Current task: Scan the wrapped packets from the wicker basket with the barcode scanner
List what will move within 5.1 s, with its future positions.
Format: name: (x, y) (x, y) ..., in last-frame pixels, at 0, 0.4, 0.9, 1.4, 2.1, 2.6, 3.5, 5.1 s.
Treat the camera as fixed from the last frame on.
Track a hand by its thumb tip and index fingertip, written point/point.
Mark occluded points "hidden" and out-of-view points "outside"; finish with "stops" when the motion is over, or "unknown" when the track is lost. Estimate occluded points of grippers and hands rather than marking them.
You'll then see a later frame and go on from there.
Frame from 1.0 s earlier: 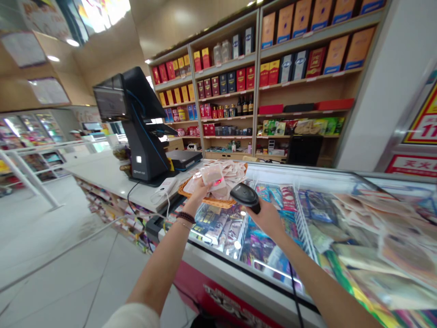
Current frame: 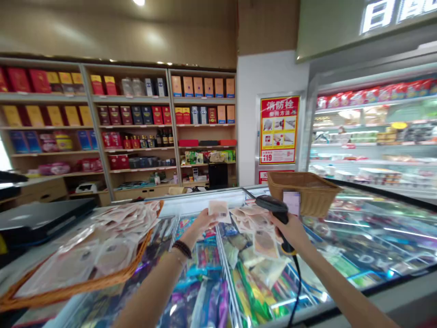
black handheld barcode scanner: (274, 208) (305, 217) (268, 209) (200, 213) (159, 246) (159, 246) (158, 245) (292, 221)
clear-wrapped pale snack packet: (205, 222) (251, 221) hidden hidden hidden hidden hidden hidden
clear-wrapped pale snack packet: (115, 255) (115, 255) (115, 255) (115, 255) (117, 253) (111, 252) (112, 246) (245, 220)
right hand: (267, 213)/(274, 223) (296, 221)/(302, 233) (262, 215)/(267, 225) (194, 222)/(201, 228) (157, 259)/(162, 255) (156, 260)/(161, 255) (154, 259)/(161, 260) (285, 225)/(292, 237)

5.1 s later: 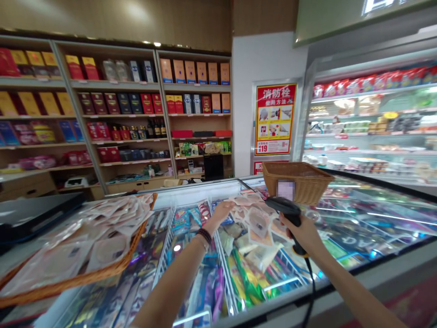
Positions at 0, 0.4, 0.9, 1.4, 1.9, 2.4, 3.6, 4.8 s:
black handheld barcode scanner: (286, 210) (246, 199) (173, 215) (159, 230) (141, 252) (142, 249) (244, 197) (263, 205)
clear-wrapped pale snack packet: (109, 251) (109, 251) (109, 251) (107, 250) (96, 242) (97, 242) (168, 204) hidden
left hand: (237, 203)/(235, 211) (183, 217)/(186, 218) (100, 258)/(99, 237) (107, 259)/(105, 242) (100, 239)/(93, 238) (99, 238)/(94, 236) (170, 203)/(161, 200) (197, 215)/(199, 214)
right hand: (279, 214)/(285, 225) (236, 206)/(245, 216) (163, 225)/(173, 232) (151, 243)/(160, 246) (142, 266)/(144, 254) (141, 262)/(145, 255) (238, 203)/(243, 211) (255, 211)/(260, 221)

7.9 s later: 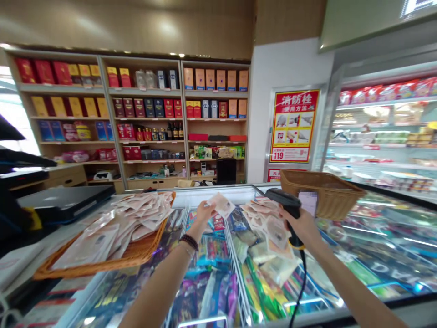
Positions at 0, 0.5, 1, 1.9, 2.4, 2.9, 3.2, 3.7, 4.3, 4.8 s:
black handheld barcode scanner: (286, 202) (310, 216) (266, 207) (182, 223) (181, 225) (182, 225) (180, 227) (176, 230) (248, 205) (325, 220)
clear-wrapped pale snack packet: (222, 205) (242, 219) stops
clear-wrapped pale snack packet: (94, 248) (94, 248) (94, 248) hidden hidden hidden (136, 224) (137, 225) (184, 208) (245, 201)
left hand: (218, 201)/(211, 204) (238, 222)/(237, 223) (206, 223)/(210, 221) (107, 248)/(87, 241) unknown
right hand: (277, 207)/(283, 218) (300, 220)/(306, 232) (255, 210)/(260, 221) (174, 232)/(182, 238) (174, 235)/(181, 242) (176, 236)/(183, 241) (175, 239)/(181, 241) (172, 242)/(178, 245) (244, 212)/(248, 219) (313, 223)/(317, 236)

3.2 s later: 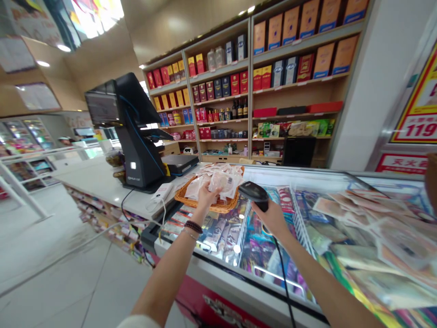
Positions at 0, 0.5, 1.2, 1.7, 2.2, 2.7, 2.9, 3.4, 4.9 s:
black handheld barcode scanner: (255, 194) (251, 195) (351, 189) outside outside (358, 189) (292, 186) (243, 204) (312, 192)
clear-wrapped pale snack packet: (220, 183) (221, 184) (256, 179) (338, 187) (346, 197) hidden hidden hidden hidden
clear-wrapped pale snack packet: hidden hidden (209, 192) (209, 192) (209, 192) (209, 192) (209, 192) (211, 193) (254, 180)
left hand: (223, 187)/(217, 183) (222, 187)/(215, 186) (254, 170)/(251, 176) (331, 180)/(324, 185) (333, 195)/(330, 200) (241, 176)/(244, 174) (211, 186)/(209, 176) (210, 196)/(204, 194) (251, 181)/(244, 183)
right hand: (251, 202)/(255, 206) (249, 204)/(253, 208) (343, 197)/(348, 207) outside outside (343, 195)/(346, 208) (283, 192)/(288, 202) (243, 212)/(244, 209) (307, 199)/(312, 208)

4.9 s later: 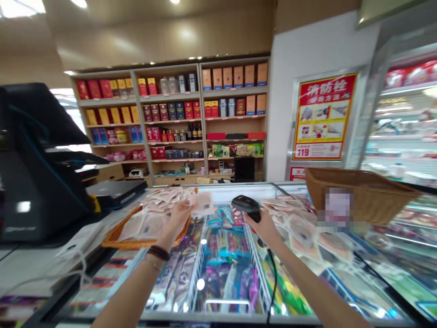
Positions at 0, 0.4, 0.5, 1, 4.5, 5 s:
black handheld barcode scanner: (247, 207) (314, 203) (328, 206) (326, 222) (195, 227) (238, 208)
clear-wrapped pale snack packet: (201, 204) (254, 201) (265, 207) (289, 226) hidden hidden
clear-wrapped pale snack packet: (154, 225) (154, 225) (154, 225) (154, 225) hidden (194, 200)
left hand: (200, 204)/(194, 207) (251, 199)/(243, 203) (262, 203)/(255, 206) (275, 227)/(275, 219) unknown
right hand: (244, 214)/(249, 221) (305, 207)/(312, 219) (319, 210)/(325, 223) (318, 226)/(324, 238) (195, 237)/(198, 237) (235, 214)/(239, 220)

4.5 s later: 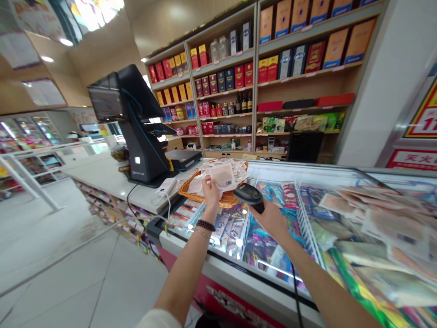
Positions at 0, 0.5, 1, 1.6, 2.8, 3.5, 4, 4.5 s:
black handheld barcode scanner: (250, 196) (305, 187) outside (401, 208) (275, 186) (279, 186) (279, 188) (300, 180)
clear-wrapped pale snack packet: hidden hidden hidden hidden (225, 165) (223, 177) (222, 184) (257, 161)
right hand: (249, 204)/(252, 205) (299, 193)/(303, 200) (435, 213)/(436, 229) (386, 211)/(391, 226) (269, 192)/(273, 199) (273, 192)/(276, 198) (274, 195)/(278, 202) (291, 186)/(295, 194)

